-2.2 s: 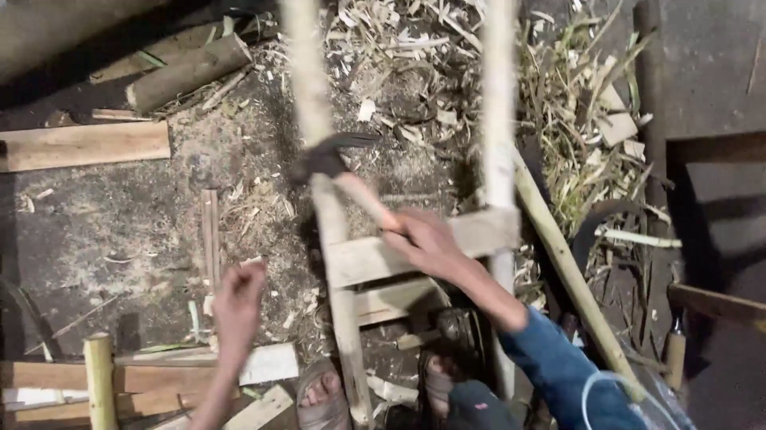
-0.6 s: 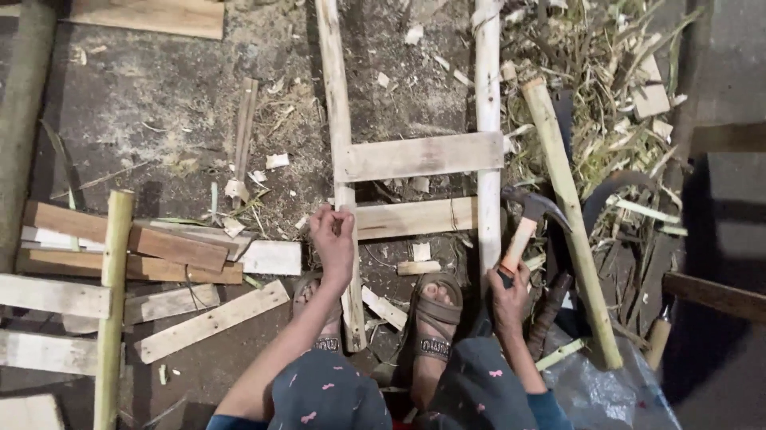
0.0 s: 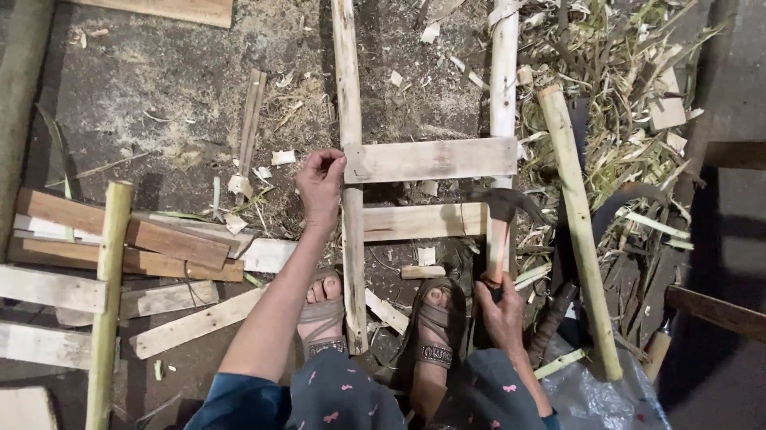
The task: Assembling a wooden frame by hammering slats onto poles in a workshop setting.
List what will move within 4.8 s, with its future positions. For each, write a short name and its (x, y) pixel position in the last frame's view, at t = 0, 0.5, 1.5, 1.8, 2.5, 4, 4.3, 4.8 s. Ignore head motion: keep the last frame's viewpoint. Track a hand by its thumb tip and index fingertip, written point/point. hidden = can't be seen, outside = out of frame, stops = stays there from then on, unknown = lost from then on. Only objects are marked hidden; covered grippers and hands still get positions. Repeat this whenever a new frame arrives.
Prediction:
claw hammer with orange and black handle: (498, 239) (456, 239) (428, 225) (400, 207) (391, 197) (399, 190) (412, 202) (413, 207)
left hand: (343, 157)/(343, 156) (333, 179)/(329, 168) (352, 167)/(351, 164) (350, 164)/(352, 161) (348, 164)/(349, 161) (342, 167)/(341, 160) (339, 160)/(343, 160) (336, 158)/(350, 141)
right hand: (479, 284)/(483, 278) (446, 288)/(449, 276) (426, 269)/(428, 265) (413, 249)/(419, 242) (406, 235)/(415, 230) (410, 233)/(418, 227) (419, 244)/(426, 238) (427, 245)/(433, 242)

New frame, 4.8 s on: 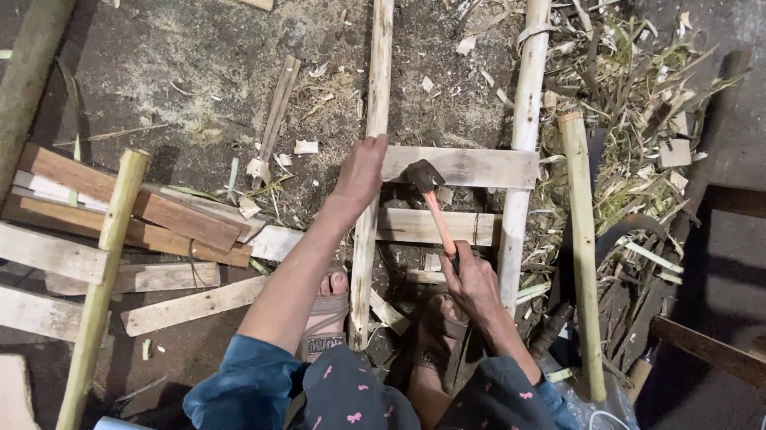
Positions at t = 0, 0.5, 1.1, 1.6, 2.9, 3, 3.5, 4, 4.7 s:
claw hammer with orange and black handle: (437, 216) (435, 214) (433, 211) (427, 210) (416, 198) stops
left hand: (365, 159)/(381, 144) (377, 160)/(376, 161) (376, 163)/(375, 163) (375, 161)/(374, 162) (368, 162)/(374, 163) (374, 169)/(375, 157) (371, 172)/(370, 155) (376, 164)/(377, 161) (362, 157)/(363, 162)
right hand: (446, 255)/(452, 252) (444, 257)/(453, 254) (435, 235)/(441, 231) (435, 228)/(442, 235) (421, 212)/(429, 203) (422, 213)/(427, 197) (422, 212)/(430, 191) (430, 210)/(435, 212) (418, 208)/(425, 205)

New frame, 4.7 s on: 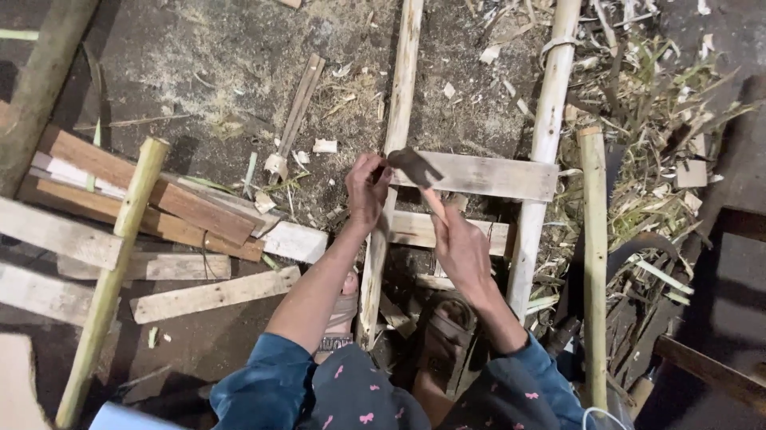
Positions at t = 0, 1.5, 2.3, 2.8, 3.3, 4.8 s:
claw hammer with orange and black handle: (433, 202) (437, 201) (432, 203) (439, 199) (442, 200) (453, 201)
left hand: (380, 158)/(381, 163) (393, 168)/(392, 164) (381, 160)/(377, 164) (389, 171)/(393, 163) (391, 171)/(392, 168) (389, 181)/(374, 157)
right hand: (436, 214)/(442, 211) (439, 217)/(449, 200) (438, 212)/(444, 198) (443, 218)/(451, 195) (443, 218)/(449, 206) (452, 212)/(457, 208)

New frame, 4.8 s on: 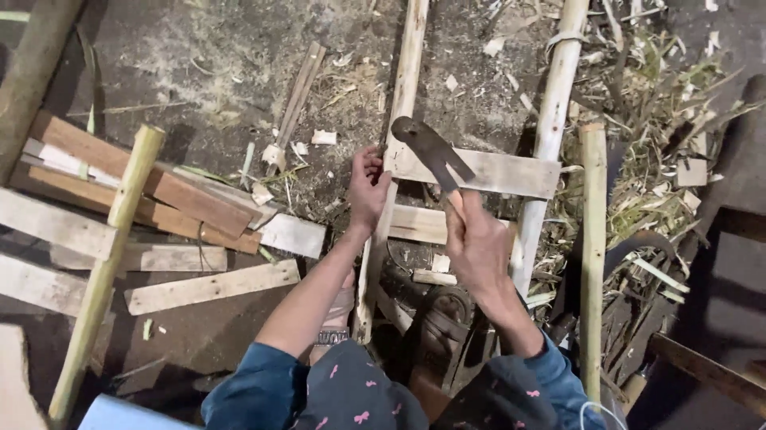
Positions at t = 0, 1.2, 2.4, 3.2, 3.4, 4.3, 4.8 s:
claw hammer with orange and black handle: (452, 196) (454, 206) (456, 141) (454, 117) (458, 132) (523, 77) outside
left hand: (388, 175)/(374, 150) (395, 169)/(395, 161) (393, 179)/(383, 149) (392, 181)/(381, 152) (401, 195)/(378, 157) (601, 378)/(601, 342) outside
right hand: (451, 207)/(457, 204) (452, 224)/(454, 235) (460, 147)/(472, 169) (459, 121)/(466, 144) (464, 141)/(466, 159) (527, 79)/(513, 97) outside

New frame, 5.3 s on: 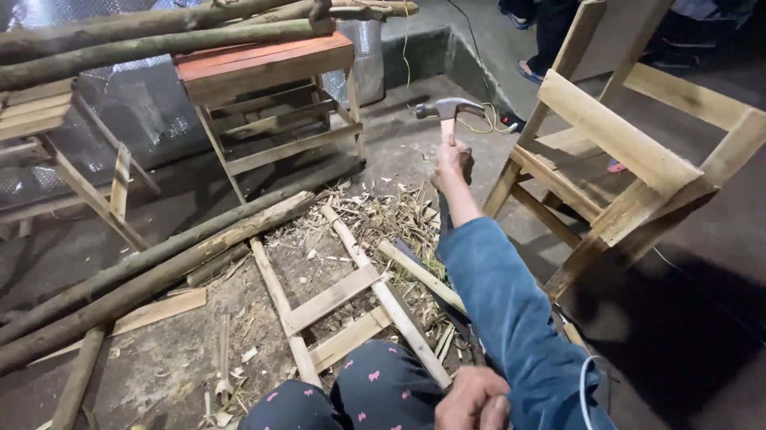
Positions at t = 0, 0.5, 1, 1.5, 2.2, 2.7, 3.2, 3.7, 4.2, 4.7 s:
claw hammer with orange and black handle: (448, 141) (445, 162) (343, 264) (320, 285) (320, 291) (321, 292) (332, 305) (334, 311) (327, 318) (313, 312)
left hand: (507, 393)/(504, 392) outside (272, 351)/(265, 352) (318, 362)/(304, 367) (321, 364)/(310, 370) (309, 353)/(301, 363) (295, 327)/(294, 331) stops
right hand: (450, 133)/(444, 146) (442, 159)/(443, 168) (347, 263)/(354, 271) (311, 286)/(317, 289) (305, 298)/(310, 295) (311, 299)/(318, 296) (333, 310)/(339, 308) (336, 315)/(340, 313) (330, 320)/(331, 319) (317, 314)/(312, 308)

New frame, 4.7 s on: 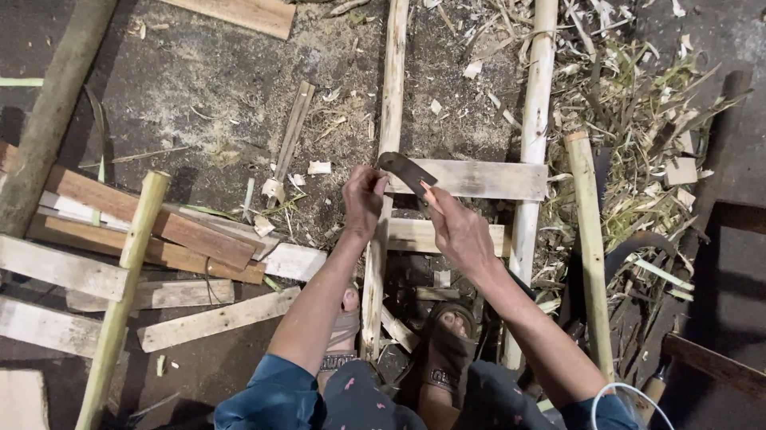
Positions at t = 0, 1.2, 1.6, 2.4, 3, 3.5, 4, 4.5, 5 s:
claw hammer with orange and black handle: (431, 199) (441, 197) (435, 198) (431, 200) (450, 190) (445, 197) (424, 191) (442, 198) (429, 235)
left hand: (384, 176)/(384, 177) (380, 189)/(390, 173) (362, 170)/(367, 159) (384, 189)/(376, 176) (389, 216)/(373, 198) (391, 218)/(369, 193) (383, 224)/(370, 195) (391, 214)/(371, 192) (384, 233)/(364, 212)
right hand: (434, 208)/(433, 191) (440, 205)/(441, 193) (442, 208)/(438, 199) (434, 211)/(436, 208) (448, 202)/(453, 201) (439, 206)/(447, 204) (425, 201)/(431, 192) (440, 203)/(443, 196) (421, 239)/(433, 231)

